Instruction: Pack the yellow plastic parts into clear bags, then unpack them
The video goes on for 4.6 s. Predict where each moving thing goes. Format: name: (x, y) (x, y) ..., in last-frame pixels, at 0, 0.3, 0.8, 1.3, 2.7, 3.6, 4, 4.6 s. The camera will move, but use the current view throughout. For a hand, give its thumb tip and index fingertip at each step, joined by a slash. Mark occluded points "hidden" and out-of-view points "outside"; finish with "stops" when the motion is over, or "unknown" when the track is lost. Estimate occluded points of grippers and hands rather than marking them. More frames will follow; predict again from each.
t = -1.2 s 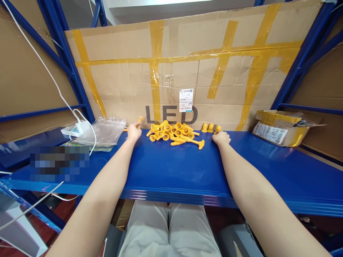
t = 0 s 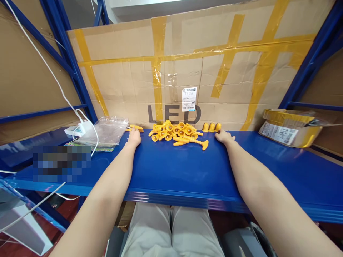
yellow plastic T-shaped screw: (202, 143) (202, 143) (202, 143) (202, 143) (180, 124) (170, 126) (169, 126) (163, 123)
yellow plastic cap: (189, 139) (189, 139) (189, 139) (189, 139) (192, 115) (182, 129) (183, 127) (188, 124)
left hand: (138, 137)/(138, 130) (136, 137)/(138, 131) (139, 138)/(140, 130) (145, 131)/(145, 120) (166, 126)/(164, 114) (166, 129)/(170, 120) (167, 129)/(169, 121) (161, 126)/(162, 121)
right hand: (215, 135)/(216, 132) (215, 135)/(216, 133) (213, 134)/(216, 132) (211, 136)/(209, 134) (185, 124)/(184, 120) (180, 132)/(179, 130) (180, 130)/(179, 127) (186, 126)/(186, 123)

